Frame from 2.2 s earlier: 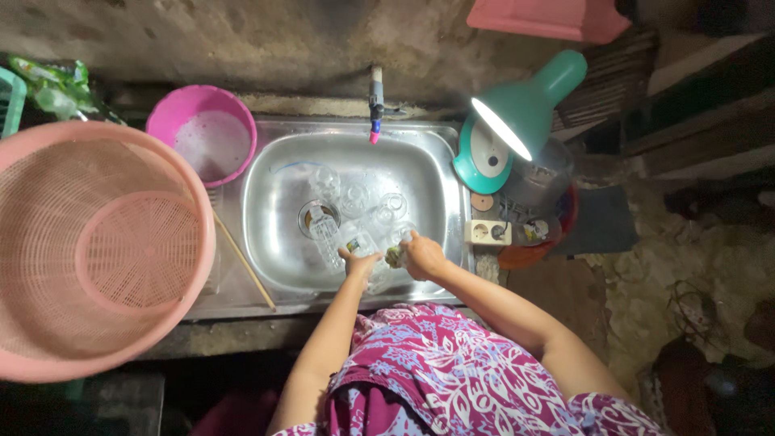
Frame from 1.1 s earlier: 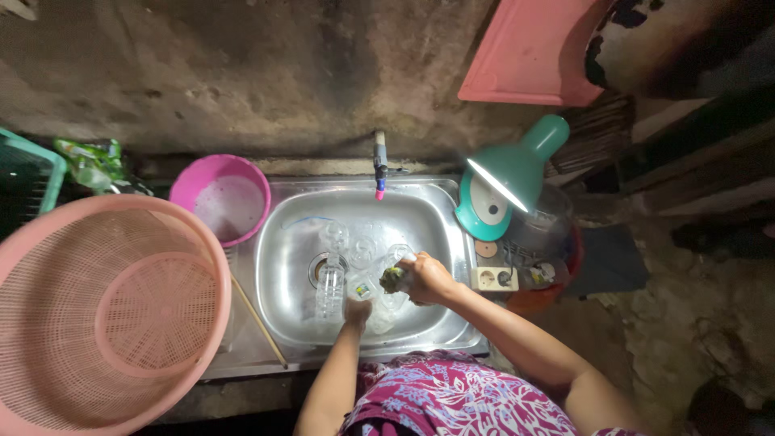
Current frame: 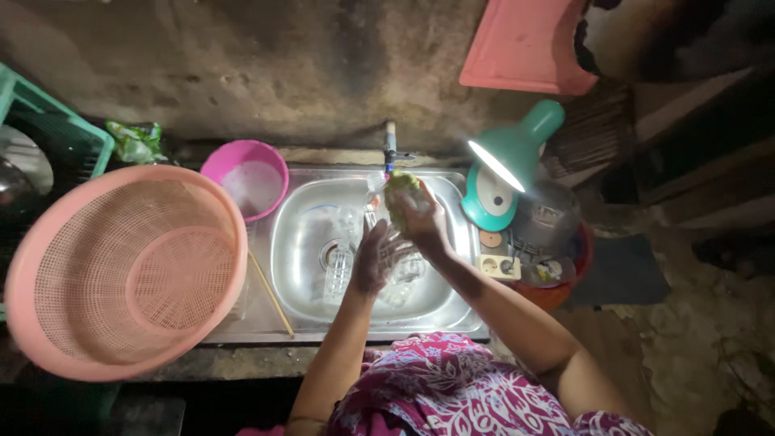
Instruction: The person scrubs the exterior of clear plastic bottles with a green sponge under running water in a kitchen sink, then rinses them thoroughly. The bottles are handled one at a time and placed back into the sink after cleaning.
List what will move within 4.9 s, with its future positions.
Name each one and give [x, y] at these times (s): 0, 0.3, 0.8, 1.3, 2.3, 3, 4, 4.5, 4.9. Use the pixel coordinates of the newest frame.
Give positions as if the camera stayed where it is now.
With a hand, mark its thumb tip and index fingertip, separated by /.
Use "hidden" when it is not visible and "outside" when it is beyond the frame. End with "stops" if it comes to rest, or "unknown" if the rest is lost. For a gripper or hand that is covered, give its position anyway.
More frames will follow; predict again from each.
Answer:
green sponge: [403, 194] [374, 191] [393, 162] [401, 160] [378, 180] [349, 233] [370, 206] [395, 254] [395, 271]
clear plastic bottle: [387, 230] [377, 240] [386, 227] [386, 229] [383, 245] [344, 213] [350, 244] [341, 275] [347, 277]
left hand: [381, 229]/[387, 217] [385, 250]/[367, 212] [410, 247]/[364, 205] [391, 228]/[372, 203] [367, 225]/[379, 210] [325, 195]/[343, 196] [349, 238]/[341, 238] [365, 286]/[321, 281] [368, 292]/[323, 278]
right hand: [383, 209]/[380, 188] [368, 200]/[389, 170] [378, 178]/[391, 154] [390, 175]/[393, 161] [367, 190]/[368, 161] [352, 251]/[347, 236] [369, 221]/[379, 189] [388, 262]/[397, 242] [392, 275]/[397, 260]

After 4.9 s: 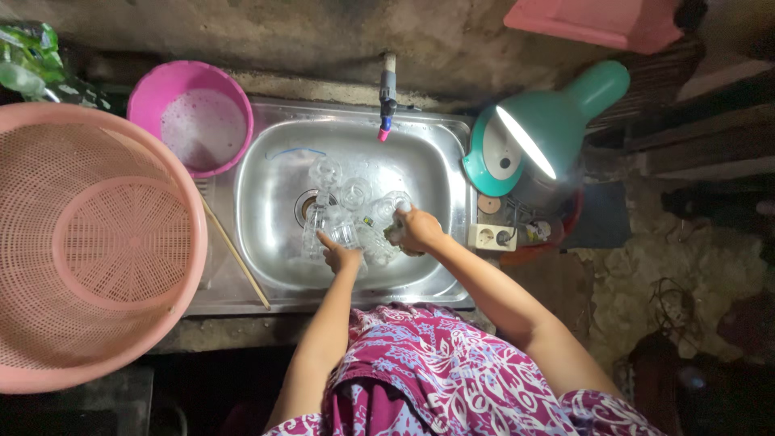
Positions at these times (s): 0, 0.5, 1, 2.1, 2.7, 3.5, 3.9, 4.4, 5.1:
green sponge: [395, 233] [397, 225] [398, 212] [369, 216] [377, 187] [410, 132] [404, 128] [419, 124] [371, 216]
clear plastic bottle: [341, 231] [341, 227] [360, 216] [374, 173] [365, 167] [394, 208] [399, 232] [398, 211] [357, 170]
left hand: [364, 247]/[315, 231] [362, 249]/[318, 231] [381, 240]/[339, 204] [355, 181]/[373, 157] [365, 180]/[344, 148] [421, 228]/[388, 190] [393, 231]/[414, 198] [406, 206]/[393, 177] [338, 170]/[353, 163]
right hand: [391, 237]/[398, 219] [396, 235]/[400, 211] [398, 218]/[398, 196] [364, 237]/[354, 227] [363, 198]/[370, 175] [389, 159]/[406, 117] [393, 158]/[391, 129] [401, 137]/[408, 112] [359, 237]/[355, 211]

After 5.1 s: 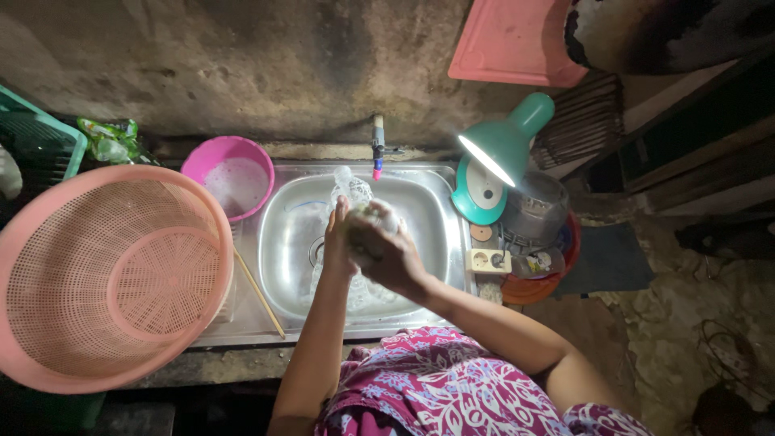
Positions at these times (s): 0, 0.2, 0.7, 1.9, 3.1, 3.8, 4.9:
green sponge: [363, 230] [357, 250] [382, 207] [382, 198] [346, 238] [374, 212] [346, 201]
clear plastic bottle: [355, 206] [352, 207] [351, 211] [372, 233] [357, 216] [352, 212] [332, 246]
left hand: [338, 204]/[351, 203] [328, 201]/[344, 200] [328, 205]/[362, 209] [354, 207]/[341, 193] [343, 199]/[361, 202] [351, 208]/[336, 197] [346, 259]/[324, 234]
right hand: [355, 250]/[350, 225] [360, 275]/[347, 263] [373, 222]/[380, 200] [367, 205]/[378, 183] [350, 262]/[338, 251] [368, 236]/[376, 199] [356, 181]/[340, 187]

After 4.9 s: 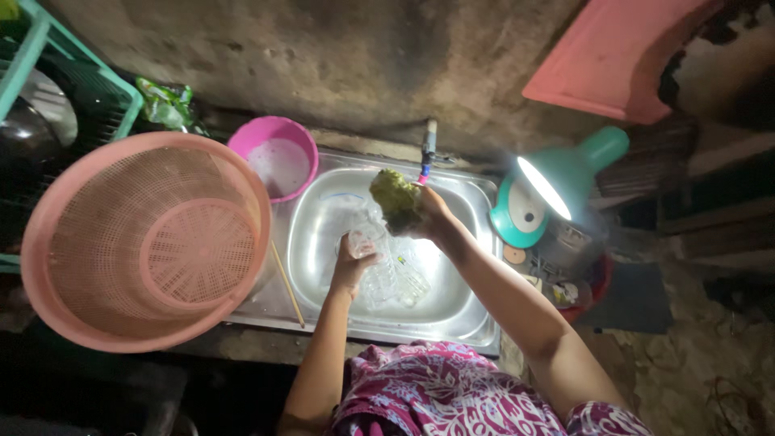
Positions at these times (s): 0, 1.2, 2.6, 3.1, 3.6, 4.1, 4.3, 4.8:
green sponge: [395, 200] [311, 167] [288, 177] stops
clear plastic bottle: [367, 242] [357, 231] [418, 244] [419, 233] [417, 228] [425, 225] stops
black tap lever: [442, 159] [442, 159] [440, 168] [440, 171] [444, 173] stops
left hand: [380, 257]/[361, 229] [370, 242]/[351, 223] [429, 252]/[403, 231] [435, 244]/[405, 226] [433, 239]/[402, 222] [438, 236]/[406, 216] stops
right hand: [402, 181]/[386, 186] [323, 168]/[321, 162] [447, 179]/[445, 173] [447, 175]/[446, 175] [453, 174]/[456, 179] [456, 181]/[457, 186] stops

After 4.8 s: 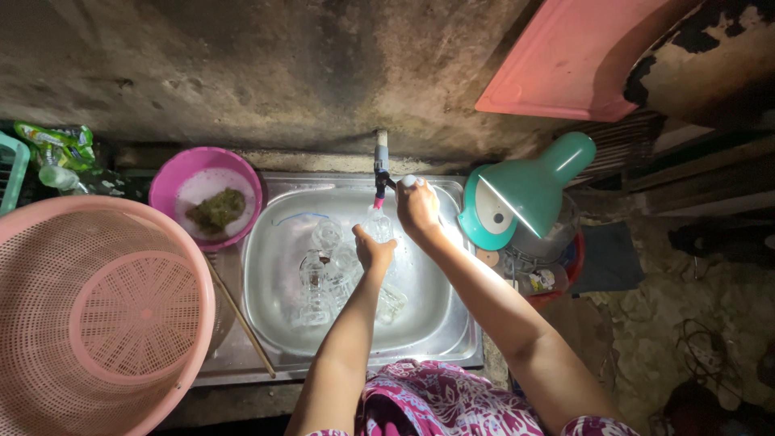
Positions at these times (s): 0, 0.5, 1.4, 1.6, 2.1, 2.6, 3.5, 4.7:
clear plastic bottle: [379, 231] [377, 230] [366, 226] [362, 222] [355, 220] [355, 218] [375, 226] [364, 223]
left hand: [395, 240]/[361, 227] [394, 236]/[362, 229] [374, 213]/[340, 225] [371, 213]/[337, 219] [358, 208]/[328, 221] [357, 205]/[322, 223] [372, 211]/[351, 227] [366, 214]/[339, 233]
right hand: [400, 189]/[403, 192] [401, 190]/[401, 188] [393, 228]/[398, 222] [386, 224]/[389, 218] [375, 207]/[375, 210] [372, 208]/[370, 208] [408, 206]/[407, 193] [397, 210]/[410, 199]

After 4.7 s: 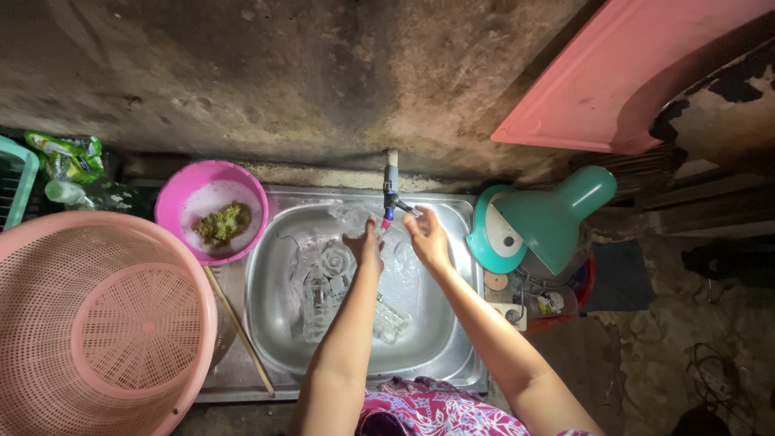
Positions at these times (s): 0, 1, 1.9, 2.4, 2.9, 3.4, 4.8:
clear plastic bottle: [371, 229] [406, 254] [417, 267] [354, 219] [333, 206] [374, 238] [407, 266]
left hand: [373, 220]/[345, 236] [379, 212]/[384, 219] [388, 217]/[393, 217] [326, 191]/[331, 200] [305, 193]/[298, 192] [346, 208]/[352, 214] [378, 220]/[394, 230]
right hand: [404, 219]/[417, 208] [430, 261]/[430, 250] [445, 264]/[421, 287] [386, 213]/[380, 221] [368, 191]/[357, 198] [398, 238]/[399, 225] [423, 271]/[426, 261]

